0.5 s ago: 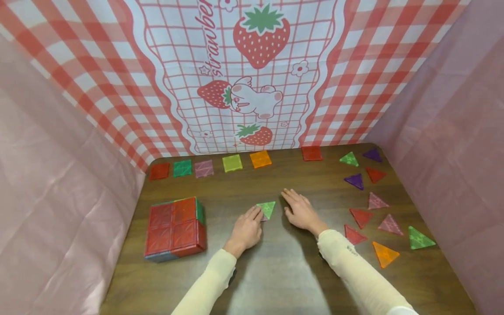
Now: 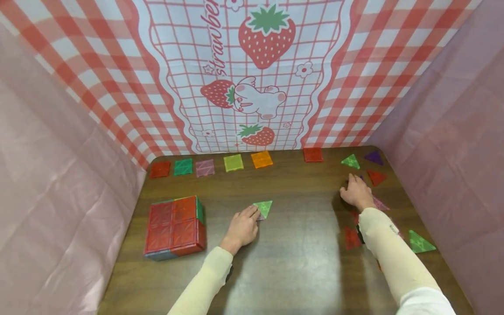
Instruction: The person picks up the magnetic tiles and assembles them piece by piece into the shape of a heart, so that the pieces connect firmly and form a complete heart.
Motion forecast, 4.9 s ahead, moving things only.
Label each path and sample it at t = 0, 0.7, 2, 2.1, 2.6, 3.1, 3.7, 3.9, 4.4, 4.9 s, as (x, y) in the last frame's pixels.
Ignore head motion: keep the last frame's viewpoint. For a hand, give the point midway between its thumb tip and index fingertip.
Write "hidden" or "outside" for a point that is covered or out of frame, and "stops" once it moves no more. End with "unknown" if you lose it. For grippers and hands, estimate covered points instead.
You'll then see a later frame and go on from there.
pink triangle tile: (257, 214) (258, 215) (256, 213) (256, 213) (260, 217) (266, 206) (284, 184) stops
green triangle tile: (264, 207) (264, 207) (263, 208) (263, 208) (266, 211) (274, 203) (293, 182) stops
purple triangle tile: (357, 180) (314, 191) (273, 212) (274, 212) (276, 215) (284, 205) (302, 184) stops
left hand: (263, 216) (263, 216) (261, 209) (261, 209) (266, 212) (273, 202) (287, 184) (286, 184) (281, 182) (253, 201)
right hand: (349, 181) (315, 198) (275, 208) (274, 208) (274, 210) (285, 202) (305, 181) (305, 182) (315, 180) (361, 218)

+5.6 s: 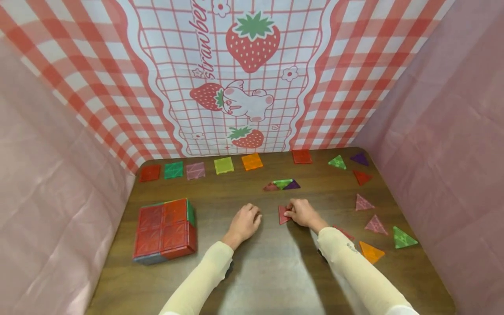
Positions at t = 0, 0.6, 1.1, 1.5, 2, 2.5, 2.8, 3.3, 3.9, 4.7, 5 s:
red triangle tile: (284, 214) (263, 217) (255, 212) stops
red triangle tile: (346, 234) (346, 234) (341, 235) (327, 225) (285, 210) (264, 210) stops
pink triangle tile: (363, 203) (363, 203) (363, 203) (363, 203) (363, 203) (363, 203) (363, 203) (361, 201) (306, 208) (274, 215) (274, 215)
right hand: (291, 211) (280, 215) (331, 225) (330, 228) (288, 207) (269, 208) (288, 202) (355, 204) (310, 206) (277, 211) (276, 210)

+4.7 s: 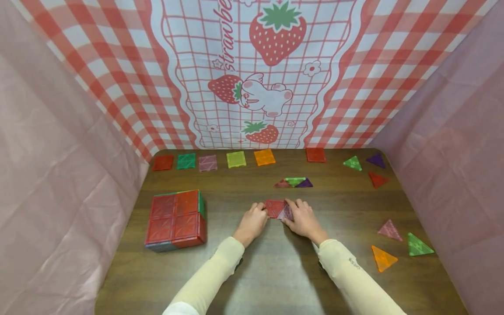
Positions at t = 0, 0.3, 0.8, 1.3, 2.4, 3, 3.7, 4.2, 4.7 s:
red triangle tile: (268, 212) (267, 212) (267, 211) (268, 213) (283, 201) stops
red triangle tile: (276, 207) (275, 207) (276, 207) (276, 208) (293, 199) stops
pink triangle tile: (286, 213) (286, 213) (286, 212) (287, 213) (305, 200) stops
pink triangle tile: (389, 231) (389, 231) (389, 231) (389, 231) (389, 231) (389, 231) (389, 231) (366, 222) (344, 214)
left hand: (272, 214) (273, 214) (274, 212) (274, 212) (286, 200) (286, 197) (285, 197) (273, 205) (279, 217)
right hand: (288, 209) (288, 209) (288, 209) (288, 210) (307, 198) (308, 196) (317, 194) (371, 211) (349, 217)

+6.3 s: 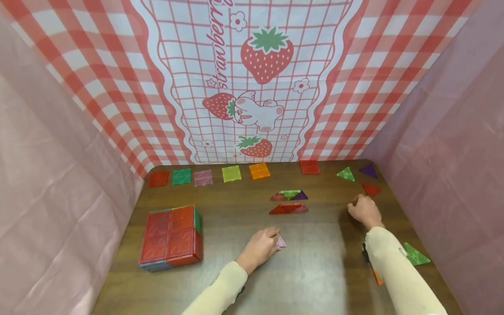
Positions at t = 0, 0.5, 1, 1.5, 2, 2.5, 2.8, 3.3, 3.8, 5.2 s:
red triangle tile: (371, 189) (369, 190) (356, 202) (321, 220) (286, 234) stops
green triangle tile: (346, 174) (346, 174) (346, 174) (346, 174) (346, 174) (346, 174) (346, 174) (345, 175) (345, 175) (308, 235)

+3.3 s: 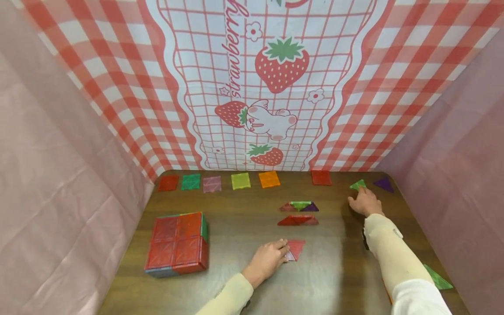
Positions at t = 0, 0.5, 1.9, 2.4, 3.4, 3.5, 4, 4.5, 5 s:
pink triangle tile: (289, 255) (289, 255) (290, 253) (290, 253) (290, 242) (291, 240) (293, 234) stops
red triangle tile: (296, 248) (296, 248) (296, 248) (297, 246) (301, 240) (301, 238) (302, 233) stops
green triangle tile: (359, 186) (359, 186) (318, 248) (308, 252) (313, 241) (314, 239) (314, 235) stops
left hand: (293, 253) (293, 252) (295, 251) (294, 248) (292, 238) (293, 238) (296, 233) stops
right hand: (358, 192) (356, 191) (319, 247) (310, 247) (316, 239) (317, 238) (318, 231) (319, 233) (323, 232)

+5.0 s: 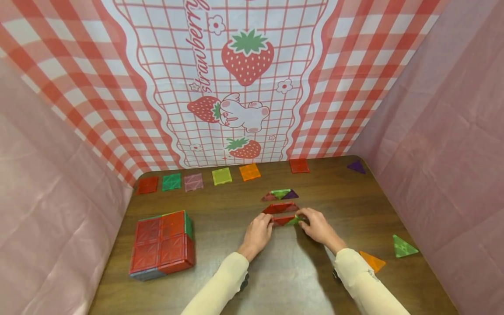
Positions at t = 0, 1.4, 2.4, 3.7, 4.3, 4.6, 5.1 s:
purple triangle tile: (357, 166) (355, 166) (319, 227) (287, 244) stops
green triangle tile: (403, 247) (403, 247) (403, 247) (387, 234) (339, 230) (305, 241) (299, 243)
left hand: (277, 221) (254, 223) (281, 249) (289, 252) stops
right hand: (303, 218) (356, 175) (325, 236) (372, 233) (343, 237) (312, 248) (315, 245)

